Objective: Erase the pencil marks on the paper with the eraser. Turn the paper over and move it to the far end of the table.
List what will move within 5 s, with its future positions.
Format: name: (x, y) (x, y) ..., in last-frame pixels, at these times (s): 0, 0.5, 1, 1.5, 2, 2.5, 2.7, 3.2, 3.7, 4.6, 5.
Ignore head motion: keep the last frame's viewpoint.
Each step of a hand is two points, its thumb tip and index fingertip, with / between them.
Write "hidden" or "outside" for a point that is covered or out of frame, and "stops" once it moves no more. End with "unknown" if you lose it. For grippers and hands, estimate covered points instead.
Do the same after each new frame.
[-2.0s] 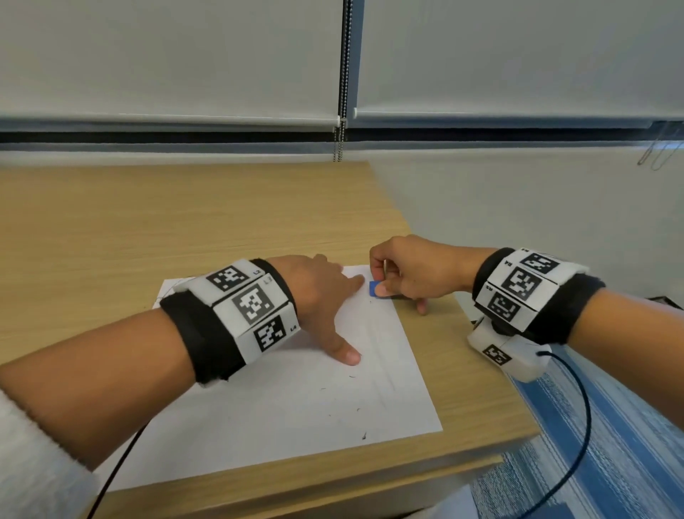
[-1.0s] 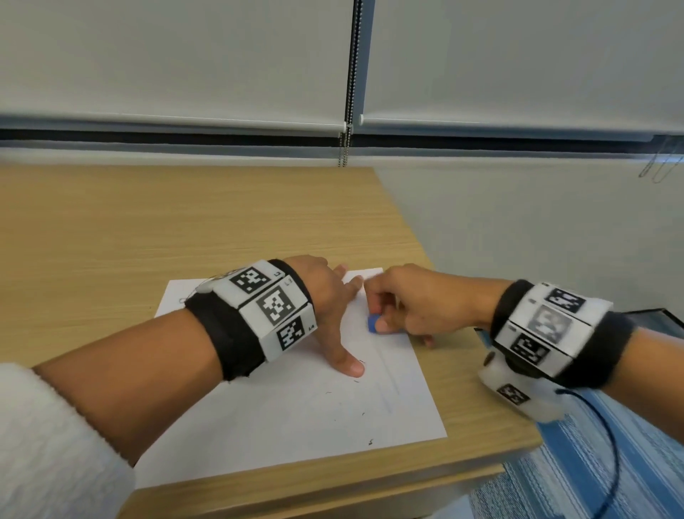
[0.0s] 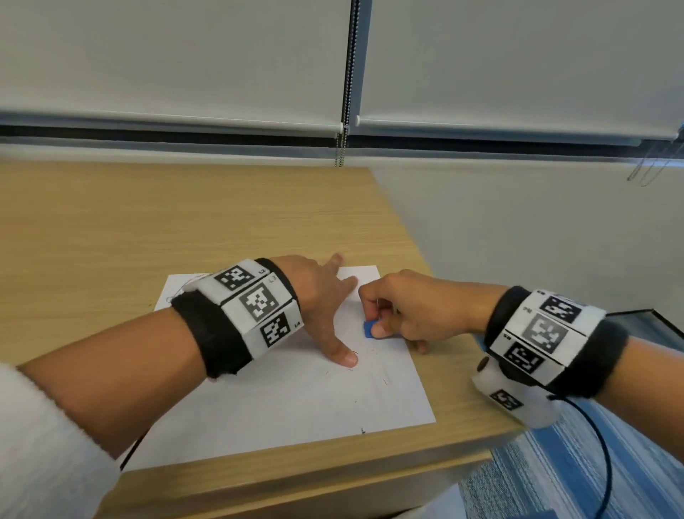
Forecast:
blue eraser: (371, 330) (378, 355) (368, 334) (381, 401) (359, 311) (365, 319) (373, 321) (391, 326) (367, 232) (357, 237) (357, 237)
white sheet of paper: (284, 358) (284, 358) (284, 358) (284, 358) (284, 358) (284, 358) (284, 358) (284, 358) (284, 358) (272, 336) (233, 236)
eraser shavings: hidden hidden hidden hidden hidden hidden hidden hidden hidden (242, 306) (223, 273)
left hand: (352, 363)/(358, 277) (361, 395)/(361, 295) (363, 406)/(353, 291) (363, 402)/(351, 288) (363, 403)/(344, 286) (364, 400)/(341, 285) (366, 402)/(342, 285) (363, 397)/(336, 295) (285, 318)/(272, 248) (156, 274)/(142, 282) (104, 146)/(94, 160)
right hand: (368, 328)/(377, 323) (378, 354)/(387, 350) (366, 334)/(375, 329) (375, 399)/(383, 392) (354, 311)/(363, 304) (363, 319)/(373, 314) (372, 322)/(381, 317) (399, 344)/(400, 340) (373, 230)/(371, 225) (365, 267)/(364, 257) (364, 180)/(360, 136)

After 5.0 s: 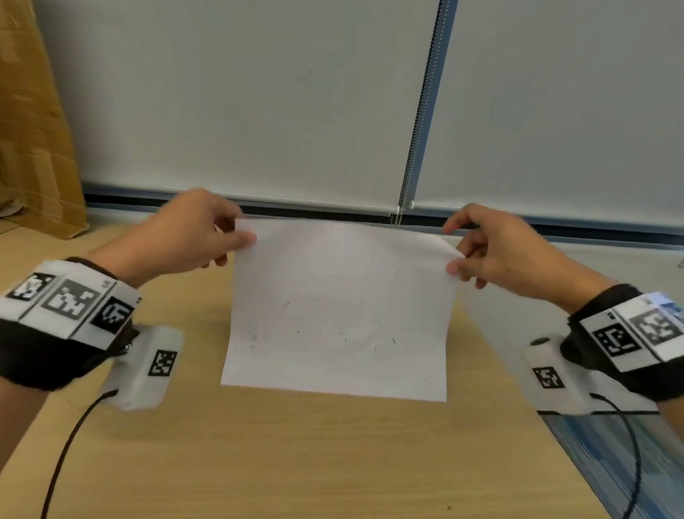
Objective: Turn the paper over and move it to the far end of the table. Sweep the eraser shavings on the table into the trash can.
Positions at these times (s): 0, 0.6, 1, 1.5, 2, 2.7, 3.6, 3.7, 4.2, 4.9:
blue eraser: (424, 311) (424, 311) (424, 311) (372, 266) (364, 281) (372, 287) stops
white sheet of paper: (340, 308) (341, 284) (330, 242) (313, 264) (319, 272) stops
eraser shavings: (318, 336) (262, 380) (262, 380) (262, 380) (262, 380) hidden (363, 372) (448, 403) stops
left hand: (256, 235)/(247, 245) (263, 210)/(258, 219) (257, 172)/(251, 181) (265, 213)/(255, 217) (250, 234)/(226, 235) (426, 396)/(393, 359) (398, 392)/(362, 336) (304, 389)/(262, 334) (435, 413)/(376, 364) (486, 412)/(421, 363)
right hand: (445, 269)/(443, 235) (447, 261)/(446, 227) (430, 310)/(437, 302) (376, 268)/(379, 269) (361, 283)/(372, 280) (457, 439)/(450, 437) (569, 450)/(547, 444) (558, 445)/(540, 444) (549, 445)/(534, 446) (552, 450)/(538, 449)

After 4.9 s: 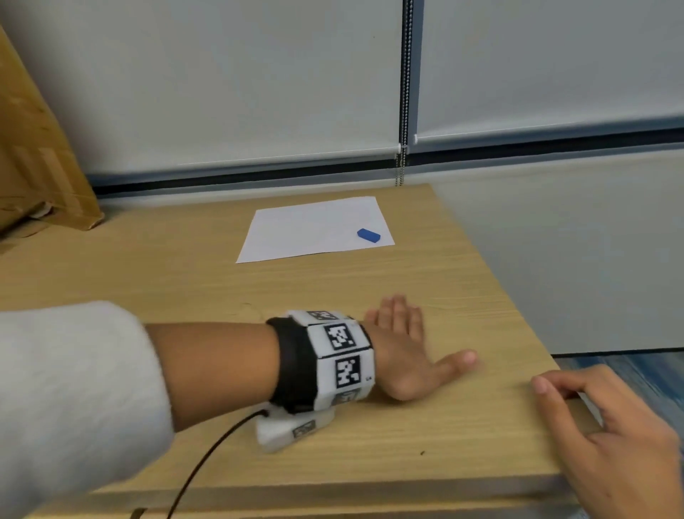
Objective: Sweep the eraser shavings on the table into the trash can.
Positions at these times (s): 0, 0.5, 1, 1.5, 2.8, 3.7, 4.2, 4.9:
left hand: (474, 352)/(412, 308) (212, 357)/(165, 326) (542, 383)/(467, 321) (260, 420)/(212, 364) (385, 517)/(464, 453) (415, 386)/(344, 330) (402, 303)/(346, 276) (407, 345)/(347, 295)
right hand: (545, 389)/(534, 389) (546, 386)/(535, 382) (546, 387)/(538, 389) (530, 381)/(539, 395) (558, 387)/(546, 399) (567, 389)/(553, 404) (573, 389)/(552, 401) (571, 391)/(549, 400)

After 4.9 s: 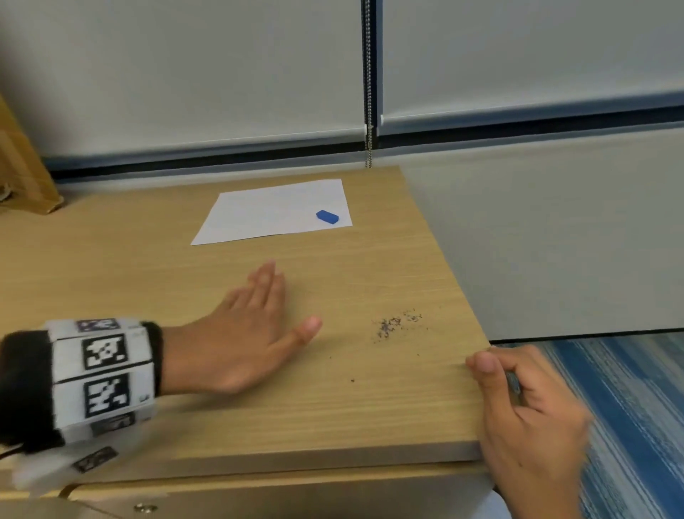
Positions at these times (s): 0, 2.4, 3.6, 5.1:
beige trash can: hidden (480, 452) (594, 335) (585, 317)
left hand: (325, 318)/(286, 273) (394, 266)/(359, 254) unknown
right hand: (481, 361)/(467, 371) (511, 473)/(516, 482) (630, 301)/outside (656, 312)/(674, 315)

